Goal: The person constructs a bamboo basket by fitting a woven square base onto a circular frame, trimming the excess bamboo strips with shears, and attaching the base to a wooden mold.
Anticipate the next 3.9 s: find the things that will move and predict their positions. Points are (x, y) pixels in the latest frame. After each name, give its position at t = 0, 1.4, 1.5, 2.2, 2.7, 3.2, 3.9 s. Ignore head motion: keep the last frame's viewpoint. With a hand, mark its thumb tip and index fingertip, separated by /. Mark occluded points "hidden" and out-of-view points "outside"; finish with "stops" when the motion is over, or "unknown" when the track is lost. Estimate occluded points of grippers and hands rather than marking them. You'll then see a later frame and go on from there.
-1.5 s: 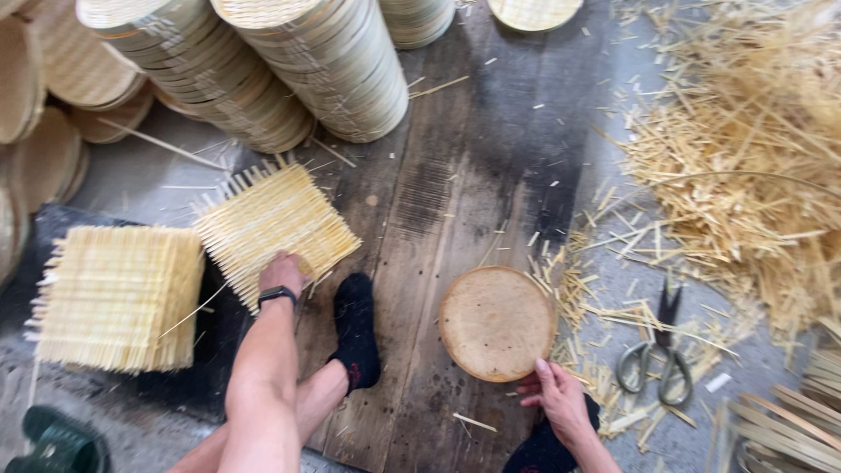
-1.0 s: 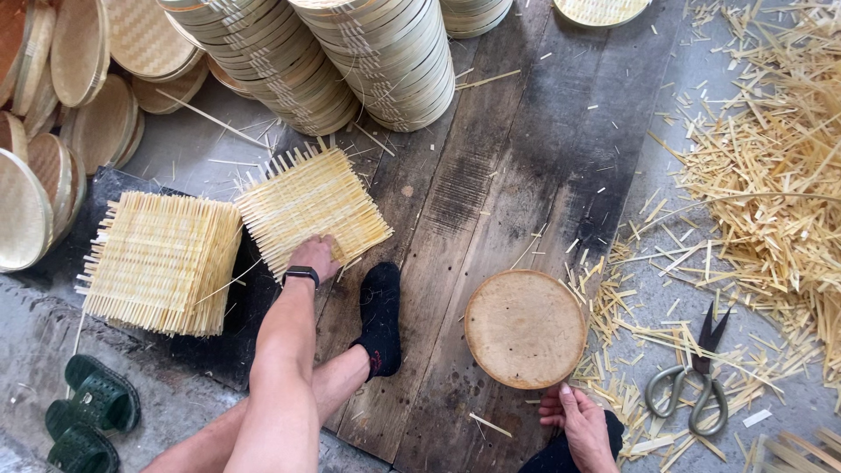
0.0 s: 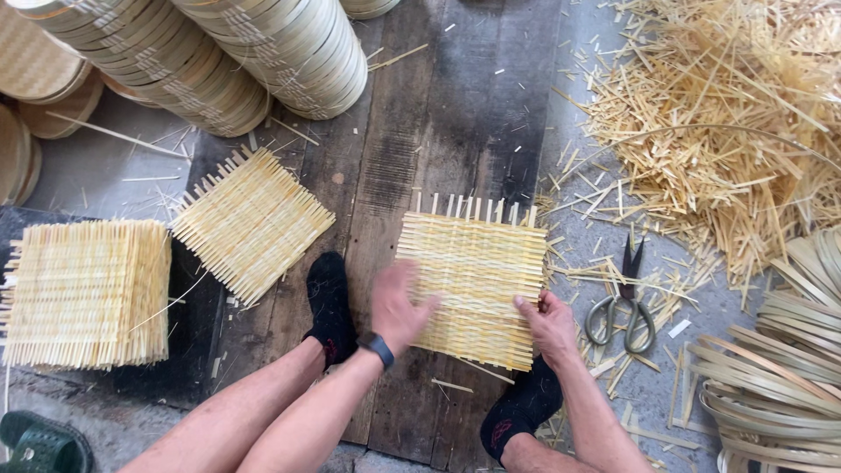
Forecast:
woven bamboo mat: (470, 285) (493, 284) stops
left hand: (436, 297)/(417, 266) (392, 251)/(374, 237) (383, 244)/(365, 232) (400, 246)/(386, 236) (410, 242)/(398, 232) (386, 239)/(376, 230) (375, 230)/(365, 222)
right hand: (517, 301)/(520, 294) outside outside outside outside outside outside

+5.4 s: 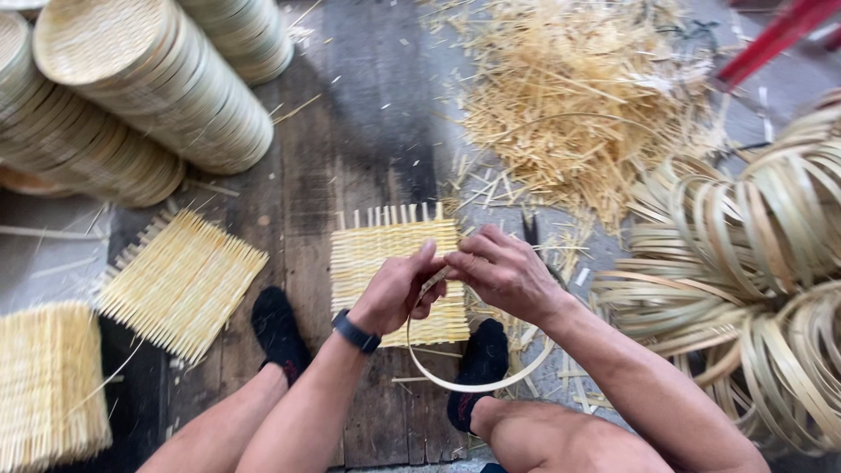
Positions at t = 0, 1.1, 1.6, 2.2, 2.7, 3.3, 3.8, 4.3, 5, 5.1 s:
bamboo hoop: (480, 326) (423, 251) (424, 289) (398, 292) (395, 286) (396, 288) (395, 293) (401, 281) (397, 281) (393, 278)
left hand: (426, 244)/(451, 264) (328, 231)/(356, 239) (359, 245)/(357, 269) (347, 293)/(341, 285) (345, 288)/(339, 284) (348, 292)/(340, 288) (348, 295)/(340, 292) (378, 236)/(379, 233) (379, 234)/(375, 243) (380, 230)/(375, 239)
right hand: (450, 275)/(450, 258) (498, 202)/(476, 214) (471, 223)/(481, 252) (445, 279)/(448, 271) (442, 273)/(446, 266) (443, 272)/(448, 268) (434, 278)/(443, 262) (375, 335)/(370, 291) (394, 233)/(393, 233) (396, 226)/(400, 223)

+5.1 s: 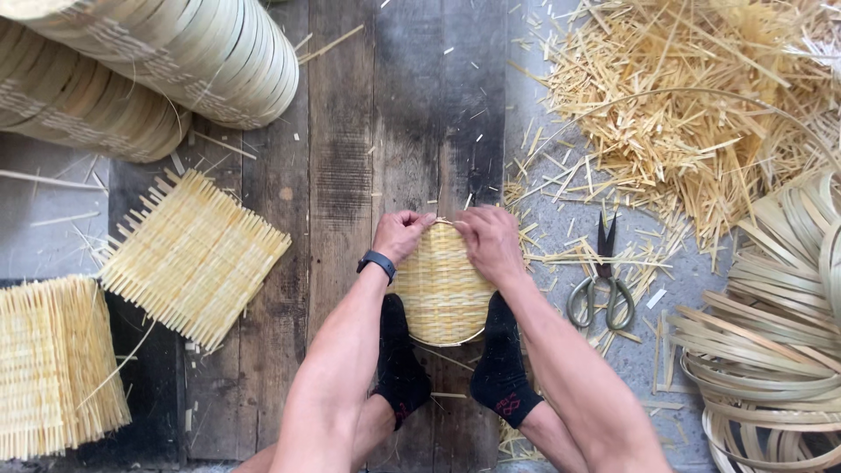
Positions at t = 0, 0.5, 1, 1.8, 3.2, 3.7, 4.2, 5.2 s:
round wooden mold: hidden hidden (454, 278) (451, 289) (463, 311) (467, 303) (468, 306) (465, 312)
woven bamboo mat: (443, 284) (441, 284) (469, 295) (462, 289) (463, 313) (467, 306) (468, 305) (464, 312)
bamboo hoop: (444, 282) (443, 284) (455, 288) (451, 292) (463, 311) (467, 306) (468, 306) (465, 312)
large metal shears: (603, 273) (603, 273) (603, 273) (593, 330) (544, 300) (549, 297) (533, 291) (540, 299)
left hand: (435, 214)/(429, 220) (430, 218)/(423, 228) (426, 310)/(447, 304) (470, 314)/(468, 265) (471, 345)/(489, 303) (499, 335)/(481, 277) (483, 338)/(487, 280) (494, 322)/(474, 277)
right hand: (459, 225)/(464, 217) (479, 223)/(474, 240) (613, 319)/(623, 320) (563, 343)/(564, 347) (548, 301)/(564, 299) (555, 302)/(573, 295) (535, 300)/(560, 290) (554, 298)/(565, 294)

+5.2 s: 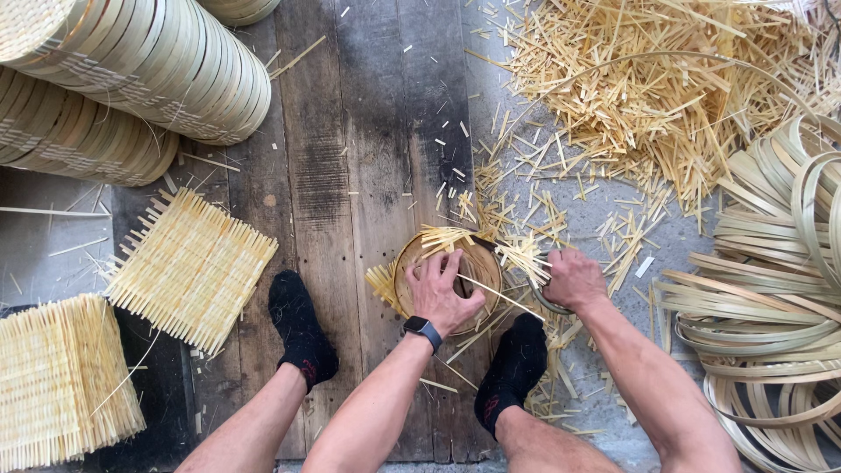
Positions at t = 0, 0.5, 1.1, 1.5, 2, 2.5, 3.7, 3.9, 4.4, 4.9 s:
large metal shears: (528, 267) (527, 260) (513, 261) (511, 259) (509, 259) (526, 262) (591, 243) stops
left hand: (477, 288)/(454, 247) (477, 299)/(469, 253) (469, 322)/(480, 283) (472, 303)/(440, 244) (470, 296)/(444, 239) (457, 320)/(469, 262) (426, 232)/(412, 226) (438, 235)/(431, 232) (395, 238)/(388, 234) (400, 281)/(390, 275)
right hand: (545, 266)/(556, 261) (538, 273)/(558, 262) (529, 277)/(546, 255) (528, 272)/(539, 252) (520, 258)/(541, 252) (535, 259)/(553, 254) (519, 278)/(530, 260) (488, 270)/(492, 269) (489, 286)/(502, 282) (496, 295)/(497, 300)

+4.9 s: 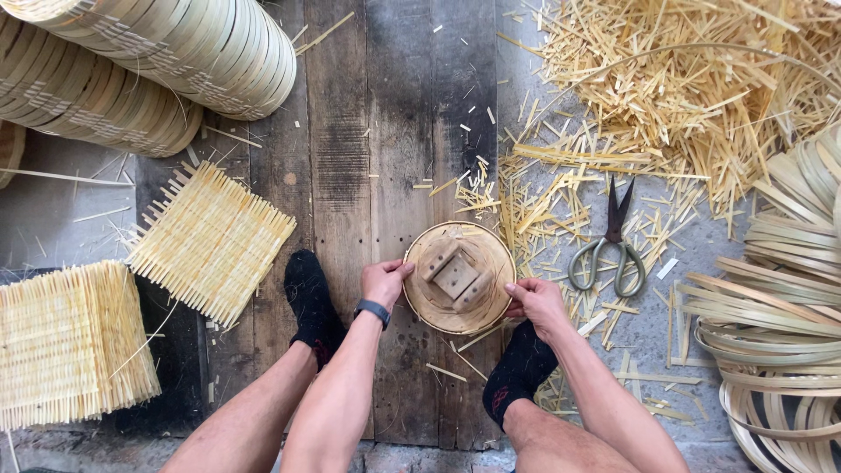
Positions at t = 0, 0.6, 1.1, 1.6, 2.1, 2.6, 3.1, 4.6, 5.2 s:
round wooden mold: (459, 277) (457, 257) (475, 273) (492, 285) (487, 275) (452, 250) (454, 248) hidden hidden
woven bamboo mat: (459, 277) (456, 257) (473, 247) (412, 283) outside outside outside hidden hidden
woven bamboo mat: (212, 243) (212, 243) (212, 243) (212, 243) (212, 243) (212, 243) (209, 234) (450, 248) (445, 247)
bamboo hoop: (459, 277) (456, 257) (473, 247) (412, 283) outside outside outside hidden hidden
left hand: (412, 266)/(403, 260) (433, 298)/(432, 292) (458, 256)/(456, 245) (372, 281)/(373, 277) (453, 219)/(451, 235) (284, 245)/(260, 219) (249, 271)/(198, 248) (396, 252)/(377, 236) (439, 306)/(457, 252)
right hand: (509, 285)/(510, 291) (500, 280)/(497, 290) (472, 282)/(482, 261) (510, 302)/(504, 267) (512, 290)/(505, 264) (479, 282)/(474, 276) (486, 290)/(479, 303) (505, 261)/(509, 251) (501, 261)/(508, 254)

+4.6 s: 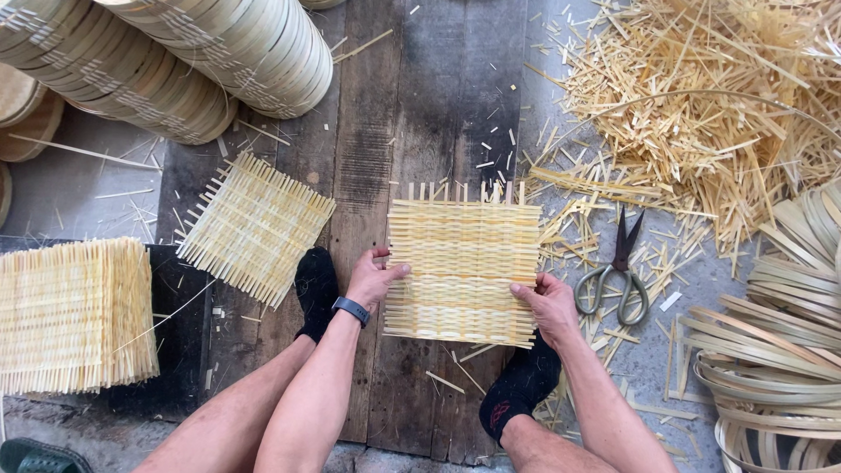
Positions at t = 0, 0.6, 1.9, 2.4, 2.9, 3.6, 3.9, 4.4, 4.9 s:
bamboo hoop: hidden hidden outside outside (594, 340) (545, 315) (545, 307) (533, 313) (541, 309)
left hand: (407, 268)/(388, 250) (444, 326)/(468, 274) (450, 311)/(470, 258) (520, 286)/(508, 234) (540, 252)/(547, 266) (489, 246)/(484, 273) (482, 243)/(479, 271) (472, 252)/(475, 278) (453, 254)/(477, 275)
right hand: (514, 288)/(518, 279) (510, 288)/(517, 281) outside outside (677, 277)/(668, 271) (644, 275)/(643, 313) (645, 276)/(625, 304) (634, 279)/(608, 303) (646, 284)/(623, 314)

